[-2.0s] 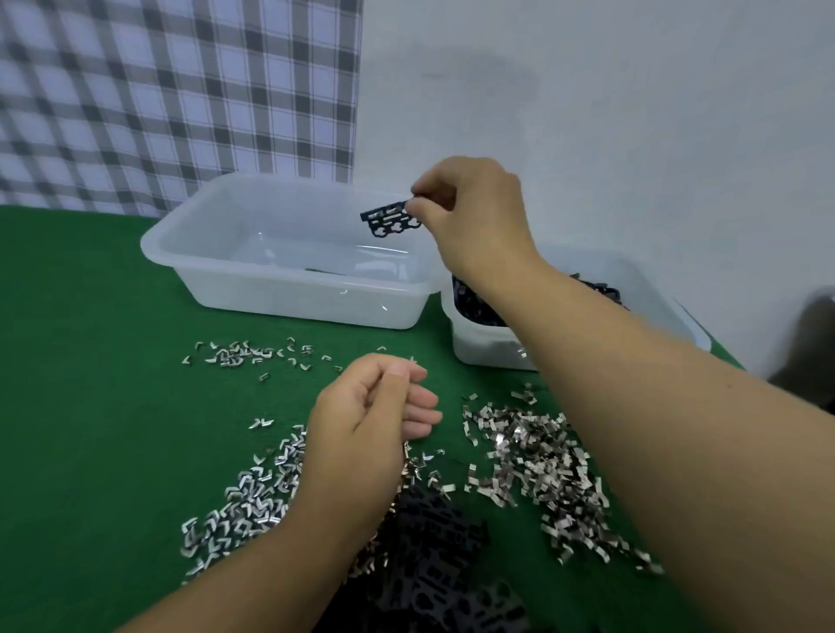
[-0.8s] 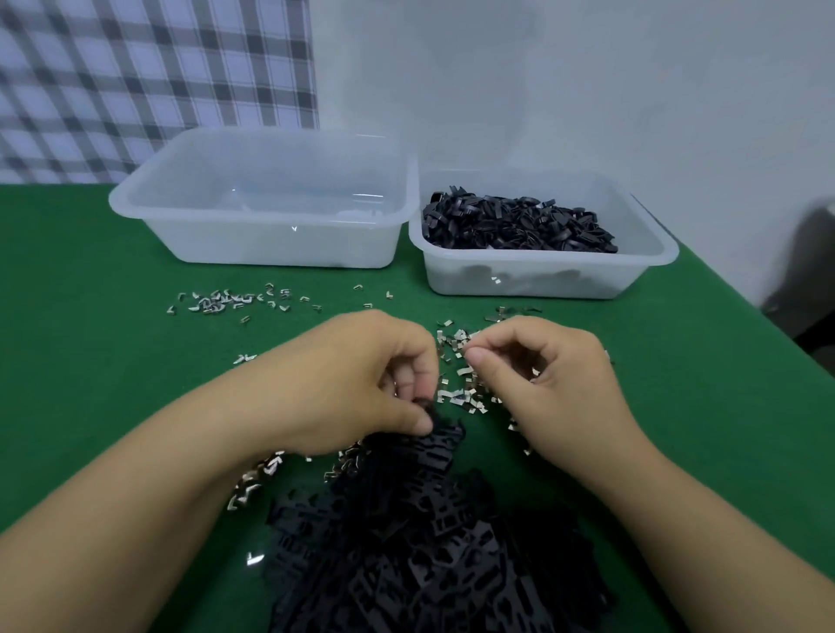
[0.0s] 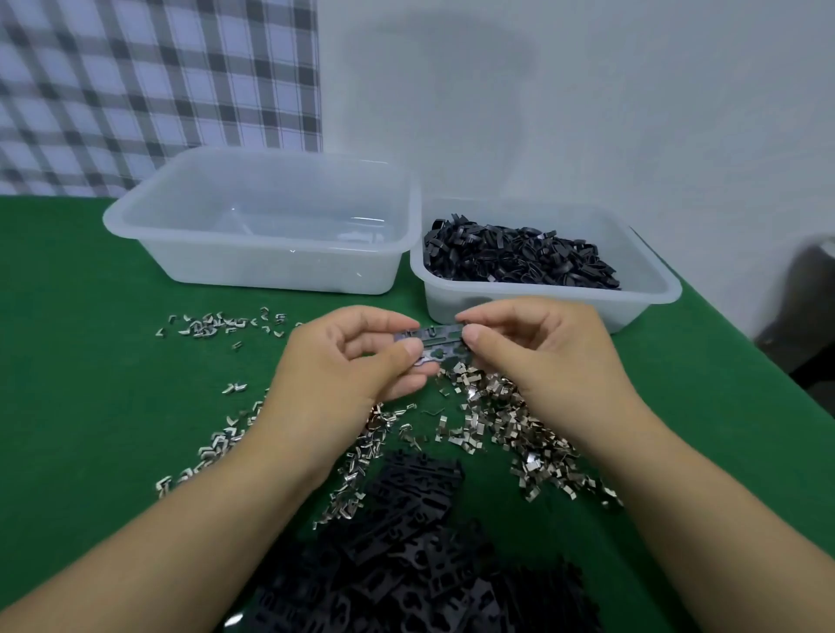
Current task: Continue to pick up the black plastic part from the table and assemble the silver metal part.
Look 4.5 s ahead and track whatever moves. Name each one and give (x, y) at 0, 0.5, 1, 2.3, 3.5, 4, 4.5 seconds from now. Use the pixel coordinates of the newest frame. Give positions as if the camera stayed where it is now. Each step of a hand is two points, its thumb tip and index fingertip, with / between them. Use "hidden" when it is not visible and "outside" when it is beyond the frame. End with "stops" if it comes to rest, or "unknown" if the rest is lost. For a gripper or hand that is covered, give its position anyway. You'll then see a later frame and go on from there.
black slotted plastic part: (436, 345) (410, 343) (420, 372) (415, 352) (427, 364) (437, 357) (432, 356)
small silver metal clip: hidden hidden (443, 354) (455, 335) (432, 360) (431, 354) hidden
left hand: (421, 348)/(419, 330) (397, 346)/(402, 328) (431, 369)/(445, 352) (413, 362)/(424, 327) (434, 373)/(435, 363) (426, 367)/(435, 345) (425, 368)/(433, 350)
right hand: (463, 331)/(456, 319) (433, 405)/(423, 406) (444, 365)/(445, 369) (470, 340)/(467, 335) (446, 362)/(443, 361) (436, 363)/(432, 355) (430, 356)/(425, 353)

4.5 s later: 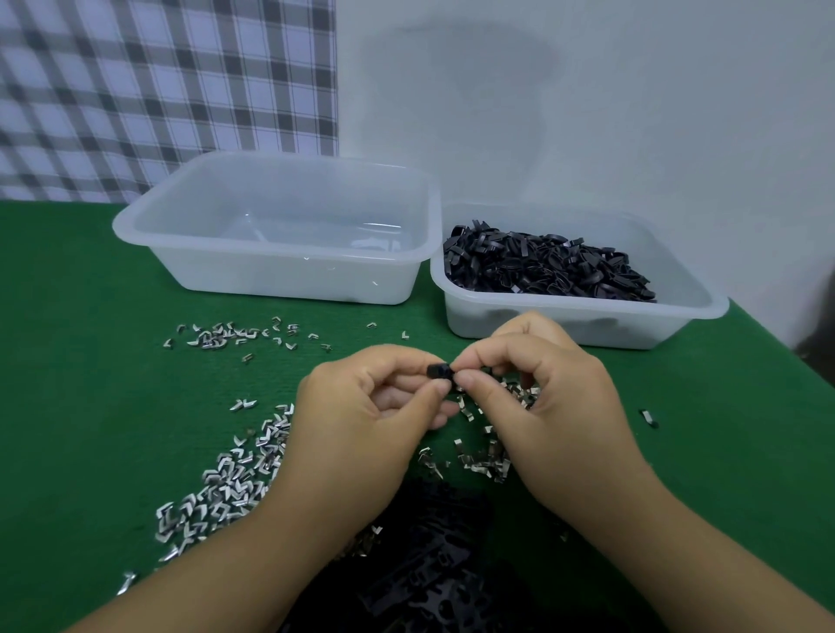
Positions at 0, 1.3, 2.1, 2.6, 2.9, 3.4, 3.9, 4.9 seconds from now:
black slotted plastic part: (457, 376) (430, 403) (437, 374) (449, 380) (449, 380) (456, 379) (452, 374) (401, 342)
small silver metal clip: hidden hidden (423, 364) (446, 371) (445, 371) hidden hidden (389, 333)
small silver metal clip: hidden (457, 388) (475, 361) (466, 374) (464, 372) (463, 370) (444, 356) (407, 329)
left hand: (448, 388)/(459, 370) (443, 372)/(442, 391) (423, 371)/(442, 343) (439, 380)/(447, 363) (435, 379)/(447, 367) (439, 383)/(458, 362) (436, 378)/(452, 356) (384, 343)/(382, 330)
right hand: (454, 375)/(449, 373) (457, 386)/(460, 382) (490, 362)/(493, 361) (483, 368)/(490, 376) (478, 375)/(481, 373) (466, 379)/(468, 378) (463, 370)/(464, 383) (395, 430)/(392, 429)

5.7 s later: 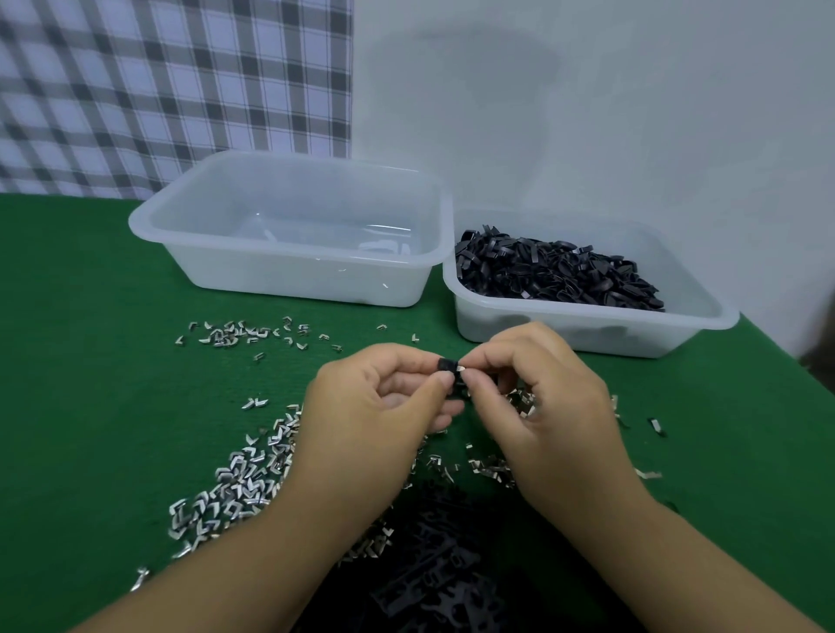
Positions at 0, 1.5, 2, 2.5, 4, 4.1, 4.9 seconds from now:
black slotted plastic part: (457, 375) (442, 358) (423, 347) (423, 348) (459, 371) (463, 373) (470, 377)
small silver metal clip: hidden hidden hidden (438, 415) (466, 363) (467, 367) hidden
left hand: (452, 377)/(457, 375) (419, 356)/(422, 350) (398, 342)/(399, 337) (399, 344)/(399, 338) (444, 370)/(444, 368) (450, 376)/(451, 370) (457, 383)/(471, 365)
right hand: (466, 370)/(461, 369) (459, 376)/(454, 342) (429, 440)/(414, 431) (439, 411)/(437, 416) (480, 366)/(484, 365) (480, 369)/(483, 368) (463, 386)/(453, 375)

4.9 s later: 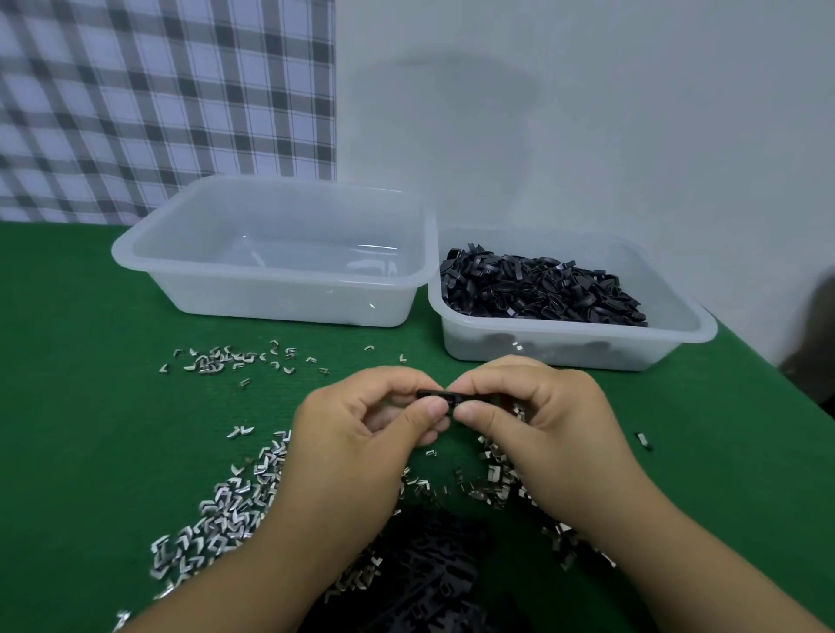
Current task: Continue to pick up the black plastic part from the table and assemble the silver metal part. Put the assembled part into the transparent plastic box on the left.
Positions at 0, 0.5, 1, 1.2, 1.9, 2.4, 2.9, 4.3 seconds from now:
black slotted plastic part: (455, 399) (446, 397) (442, 396) (440, 396) (449, 398) (452, 402) (463, 359) hidden
small black plastic insert: hidden hidden (499, 277) (501, 261) (483, 389) (475, 395) hidden hidden
left hand: (443, 406)/(455, 388) (429, 390)/(438, 377) (424, 385)/(432, 381) (418, 381)/(422, 387) (419, 383)/(425, 388) (426, 387)/(437, 390) (425, 372)/(439, 378) (414, 380)/(437, 400)
right hand: (450, 409)/(438, 398) (519, 290)/(503, 283) (503, 264)/(503, 275) (494, 272)/(502, 271) (482, 398)/(472, 389) (474, 399)/(463, 394) (492, 351)/(482, 344) (495, 495)/(481, 489)

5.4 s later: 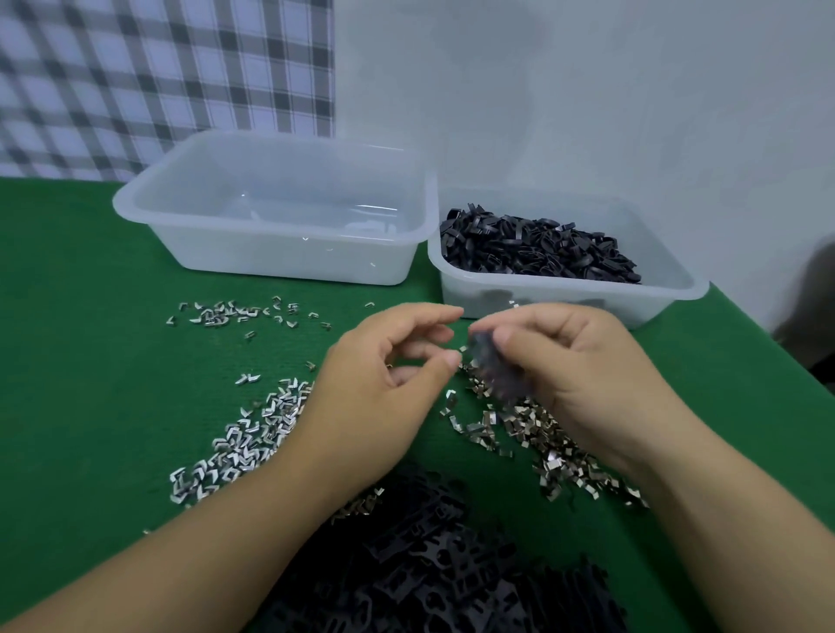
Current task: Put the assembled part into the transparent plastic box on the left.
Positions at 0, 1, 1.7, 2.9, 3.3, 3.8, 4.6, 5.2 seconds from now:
black slotted plastic part: (497, 364) (435, 313) (420, 326) (436, 360) (442, 377) (444, 344) (450, 351) (458, 346)
small silver metal clip: hidden hidden hidden (463, 346) (452, 362) (458, 340) (451, 344) (450, 342)
left hand: (452, 359)/(472, 316) (421, 325)/(425, 325) (407, 327)/(411, 305) (434, 351)/(445, 351) (442, 363)/(458, 371) (442, 356)/(446, 336) (451, 365)/(453, 359) (446, 354)/(467, 340)
right hand: (483, 337)/(468, 336) (474, 336)/(477, 318) (445, 397)/(445, 404) (471, 349)/(462, 331) (464, 349)/(461, 349) (478, 335)/(475, 335) (470, 342)/(466, 339) (456, 353)/(456, 346)

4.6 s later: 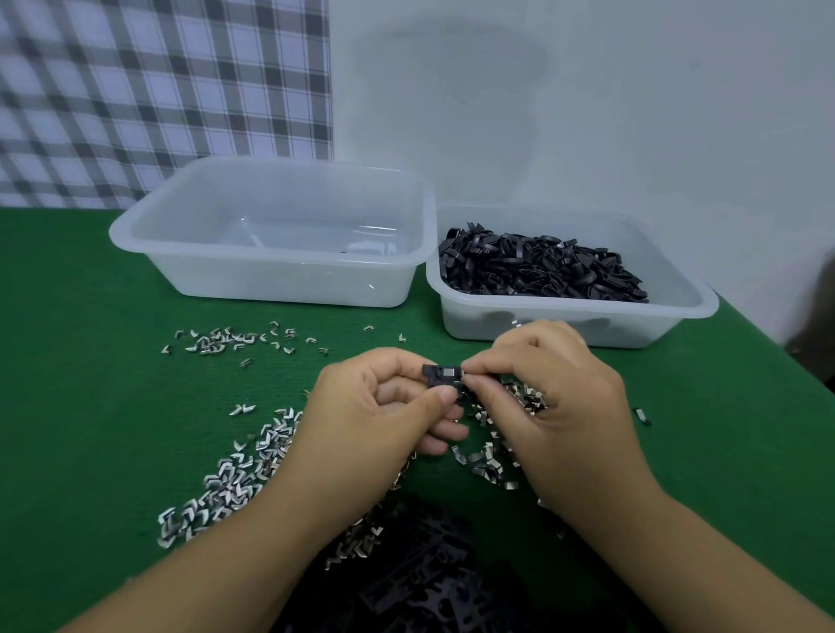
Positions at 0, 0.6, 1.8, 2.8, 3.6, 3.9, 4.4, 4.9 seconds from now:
black slotted plastic part: (450, 380) (458, 375) (431, 361) (457, 419) (451, 429) (447, 431) (448, 377) (444, 376)
small silver metal clip: (450, 372) (449, 371) (418, 353) hidden hidden hidden (437, 363) (440, 366)
small silver metal clip: hidden hidden hidden (459, 379) (448, 384) (445, 385) (473, 352) (463, 371)
left hand: (451, 393)/(453, 388) (445, 382)/(466, 369) (414, 363)/(428, 357) (458, 392)/(460, 393) (455, 383)/(468, 397) (430, 367)/(444, 404) (434, 377)/(441, 344) (439, 382)/(441, 358)
right hand: (470, 370)/(466, 367) (456, 382)/(455, 376) (465, 436)/(473, 450) (455, 371)/(462, 360) (462, 384)/(449, 382) (457, 381)/(444, 373) (479, 359)/(479, 355) (483, 372)/(479, 371)

